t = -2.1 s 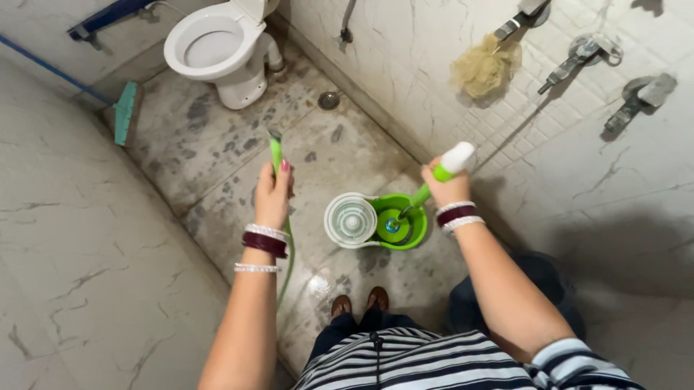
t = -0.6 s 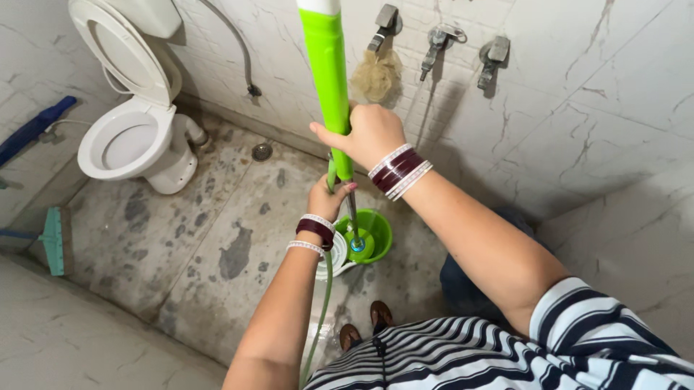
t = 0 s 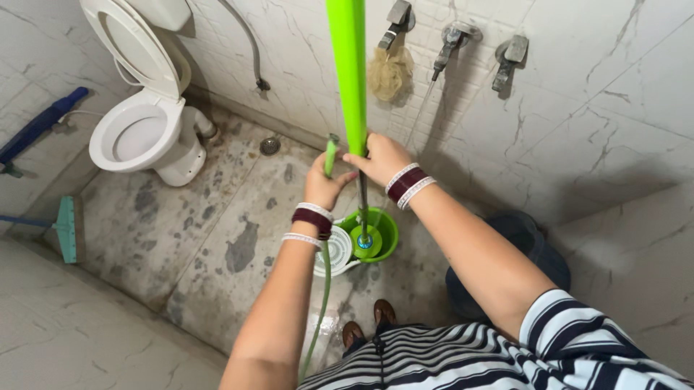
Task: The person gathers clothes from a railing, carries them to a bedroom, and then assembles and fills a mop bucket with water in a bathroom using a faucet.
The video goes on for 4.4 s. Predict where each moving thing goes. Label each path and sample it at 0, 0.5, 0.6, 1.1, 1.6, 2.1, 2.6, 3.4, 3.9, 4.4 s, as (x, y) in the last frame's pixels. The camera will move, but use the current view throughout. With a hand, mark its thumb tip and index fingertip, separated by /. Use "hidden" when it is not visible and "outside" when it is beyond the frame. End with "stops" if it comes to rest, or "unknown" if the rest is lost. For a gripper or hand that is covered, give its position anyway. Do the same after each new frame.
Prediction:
green spin mop: (359, 152) (374, 140) (370, 132) (331, 128) (298, 152) (311, 157) (327, 150) (302, 163) (303, 180) (313, 198)
green water hose: (330, 160) (306, 172) (307, 169) (288, 169) (268, 192) (267, 202) (279, 196) (293, 189) (298, 204) (283, 225)
left hand: (353, 175)/(337, 155) (320, 174)/(321, 168) (322, 171)/(322, 166) (303, 171)/(302, 163) (284, 192)/(281, 183) (285, 210)/(277, 191) (295, 209)/(291, 190) (316, 192)/(309, 180) (312, 203)/(308, 199) (300, 230)/(291, 207)
right hand: (347, 159)/(365, 152) (359, 122)/(379, 106) (355, 112)/(378, 97) (302, 58)/(326, 35) (272, 113)/(298, 89) (289, 127)/(313, 103) (313, 134)/(335, 120) (291, 171)/(300, 150) (296, 193)/(311, 185) (312, 221)/(315, 201)

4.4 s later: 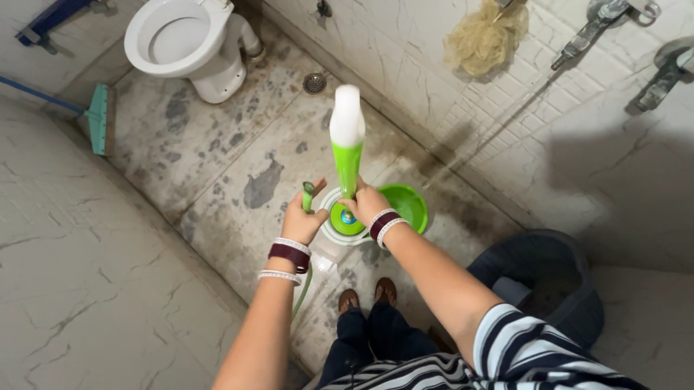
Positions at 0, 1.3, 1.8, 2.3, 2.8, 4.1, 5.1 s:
green spin mop: (348, 173) (360, 149) (352, 161) (354, 166) (376, 179) (371, 149) (387, 139)
green water hose: (307, 200) (338, 163) (333, 168) (334, 171) (352, 179) (353, 151) (369, 145)
left hand: (324, 211)/(321, 181) (364, 168)/(360, 157) (360, 177)/(355, 168) (362, 182)/(353, 164) (378, 192)/(373, 182) (380, 161)/(371, 146) (394, 153)/(386, 142)
right hand: (340, 200)/(349, 177) (364, 174)/(366, 164) (388, 158)/(378, 141) (434, 163)/(431, 152) (381, 184)/(386, 148) (516, 108)/(512, 111) (480, 135)/(481, 131)

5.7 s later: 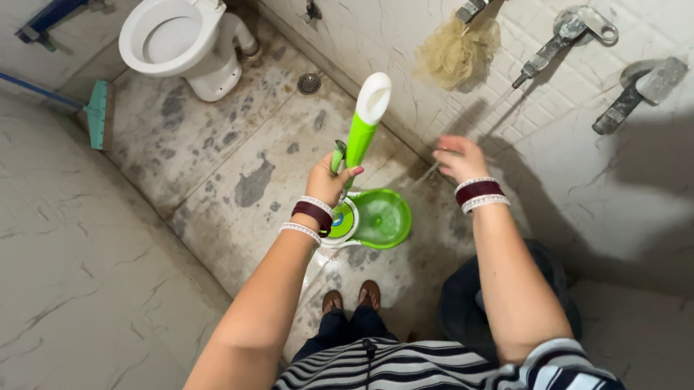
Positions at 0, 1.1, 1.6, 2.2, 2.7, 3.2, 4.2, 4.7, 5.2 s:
green spin mop: (356, 152) (342, 195) (337, 202) (277, 209) (269, 198) (300, 195) (259, 216) (305, 181) (337, 179)
green water hose: (336, 160) (295, 195) (289, 206) (264, 197) (270, 204) (293, 210) (248, 216) (294, 200) (268, 225)
left hand: (361, 170)/(355, 159) (320, 210)/(315, 189) (312, 217)/(309, 198) (292, 211)/(285, 188) (307, 211)/(299, 193) (319, 213)/(315, 200) (279, 221)/(268, 203) (317, 209)/(312, 196) (288, 229)/(281, 214)
right hand: (439, 155)/(444, 142) (340, 200)/(342, 180) (329, 200)/(338, 183) (244, 38)/(262, 66) (189, 148)/(211, 159) (260, 170)/(270, 174) (218, 172)/(244, 166) (266, 192)/(280, 188) (313, 184)/(325, 183)

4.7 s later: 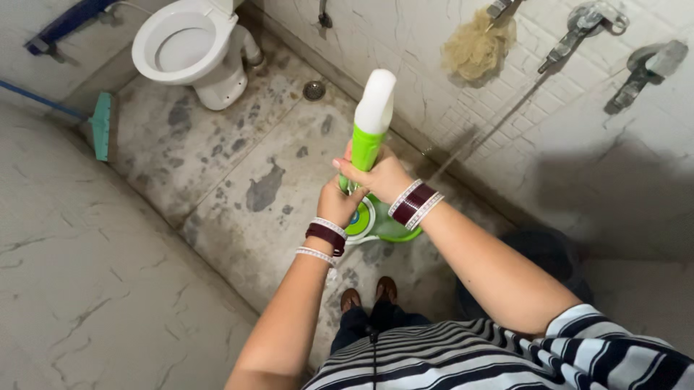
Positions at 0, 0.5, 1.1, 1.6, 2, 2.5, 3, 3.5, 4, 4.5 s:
green spin mop: (362, 160) (383, 162) (363, 167) (381, 161) (380, 185) (374, 161) (386, 149) (384, 179) (385, 165) (366, 167)
green water hose: (344, 183) (311, 213) (321, 180) (352, 187) (357, 203) (344, 174) (365, 180) (357, 200) (377, 161) (347, 151)
left hand: (367, 190)/(360, 179) (331, 215)/(322, 202) (355, 188)/(341, 155) (380, 191)/(370, 178) (379, 207)/(368, 196) (378, 186)/(364, 170) (387, 178)/(378, 163) (365, 202)/(367, 179) (410, 161)/(395, 149) (382, 148)/(369, 141)
right hand: (338, 167)/(349, 163) (361, 168)/(371, 166) (334, 158)/(348, 145) (355, 176)/(366, 168) (361, 200)/(367, 192) (348, 151)/(362, 143) (367, 161)/(372, 154) (366, 189)/(367, 183) (371, 187)/(368, 174) (435, 182)/(435, 176)

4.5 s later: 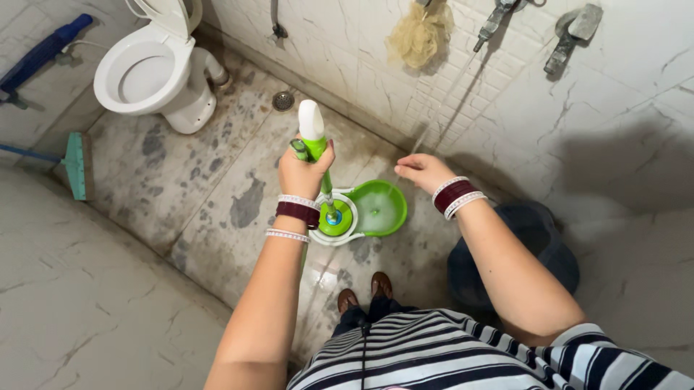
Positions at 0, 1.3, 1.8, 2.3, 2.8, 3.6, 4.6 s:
green spin mop: (321, 165) (326, 175) (328, 172) (328, 171) (330, 167) (332, 154) (337, 141)
green water hose: (300, 152) (309, 159) (310, 159) (310, 158) (312, 154) (310, 143) (318, 132)
left hand: (333, 144)/(320, 139) (341, 153)/(327, 147) (343, 152)/(329, 144) (342, 151)/(330, 143) (344, 147)/(331, 141) (345, 139)/(334, 138) (349, 123)/(339, 121)
right hand: (398, 170)/(400, 165) (411, 170)/(409, 169) (416, 171)/(414, 170) (418, 166)/(415, 167) (440, 144)/(439, 145) (433, 91)/(441, 67) (502, 25)/outside

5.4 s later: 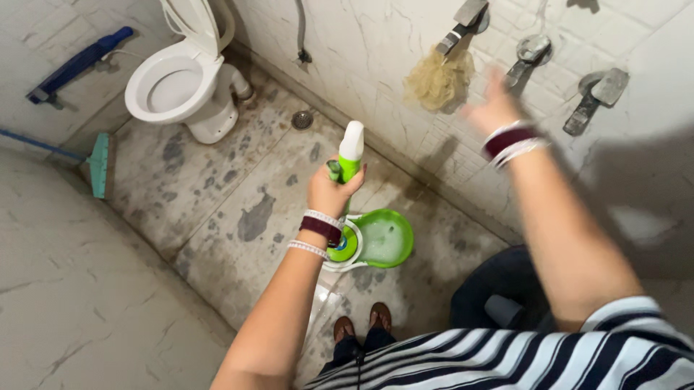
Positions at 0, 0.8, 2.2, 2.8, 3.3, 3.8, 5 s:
green spin mop: (347, 182) (317, 189) (391, 199) (431, 176) (482, 171) (527, 141) (513, 118)
green water hose: (334, 171) (285, 209) (283, 243) (324, 220) (357, 173) (475, 120) (477, 124)
left hand: (364, 170)/(351, 162) (335, 197)/(325, 180) (325, 226)/(315, 216) (333, 223)/(335, 212) (370, 179)/(371, 174) (476, 135)/(469, 130) (472, 118)/(475, 94)
right hand: (456, 120)/(476, 77) (332, 199)/(326, 170) (387, 149)/(396, 156) (410, 177)/(412, 188) (455, 172)/(463, 179) (497, 143)/(507, 146) (483, 124)/(496, 125)

